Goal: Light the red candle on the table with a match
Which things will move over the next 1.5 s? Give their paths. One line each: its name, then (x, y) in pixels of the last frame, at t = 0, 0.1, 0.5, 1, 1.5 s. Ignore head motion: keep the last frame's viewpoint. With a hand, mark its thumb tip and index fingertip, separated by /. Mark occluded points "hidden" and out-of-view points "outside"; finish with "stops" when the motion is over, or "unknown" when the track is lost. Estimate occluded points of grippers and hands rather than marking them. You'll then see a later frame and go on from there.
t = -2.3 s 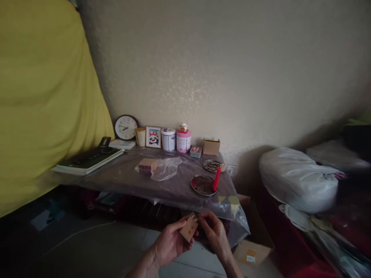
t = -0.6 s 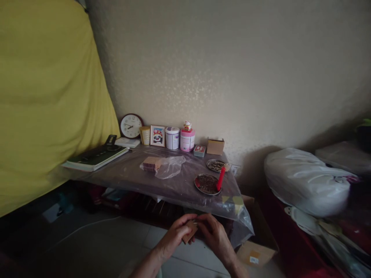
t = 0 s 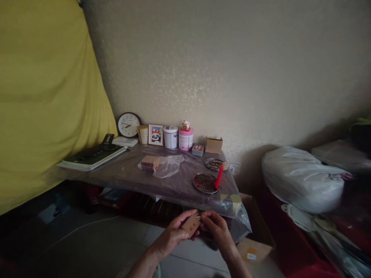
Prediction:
left hand: (189, 235)/(197, 212) (189, 238)/(197, 212) (192, 240)/(198, 215) stops

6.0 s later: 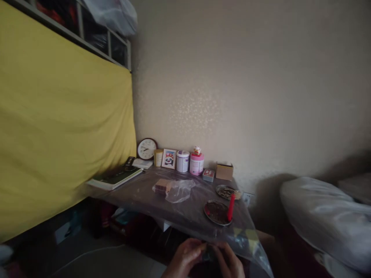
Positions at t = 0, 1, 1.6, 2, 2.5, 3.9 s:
small brown matchbox: (203, 248) (208, 223) (208, 223) (207, 223) (208, 222) (206, 219)
wooden matchstick: hidden (216, 220) (214, 220) (214, 220) (214, 220) (225, 221)
left hand: (199, 249)/(202, 244) (203, 220)/(208, 219) (204, 222)/(208, 219) (203, 222)/(207, 221) (204, 222)/(207, 220) (201, 220)/(204, 219)
right hand: (213, 250)/(211, 248) (222, 229)/(218, 223) (220, 228)/(217, 224) (220, 229)/(216, 225) (221, 231)/(216, 228) (231, 225)/(229, 226)

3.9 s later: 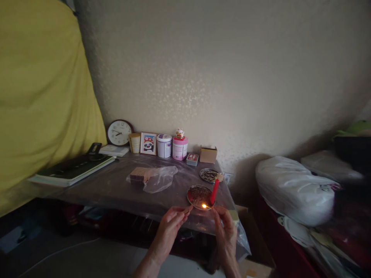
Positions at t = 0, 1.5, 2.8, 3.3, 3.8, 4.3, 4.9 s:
wooden matchstick: (209, 208) (218, 203) (226, 181) (224, 180) (223, 180) (222, 180) (225, 180)
right hand: (215, 212)/(213, 212) (224, 208)/(226, 209) (232, 185)/(233, 187) (229, 184)/(230, 187) (229, 184)/(229, 187) (228, 183)/(228, 186) (234, 183)/(234, 185)

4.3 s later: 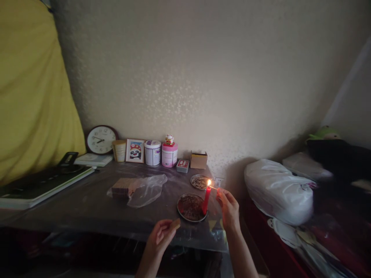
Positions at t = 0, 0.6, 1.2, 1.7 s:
wooden matchstick: (213, 188) (216, 187) (248, 189) (250, 200)
right hand: (219, 190)/(219, 193) (225, 190)/(225, 192) (259, 197)/(261, 197) (255, 201)/(252, 205)

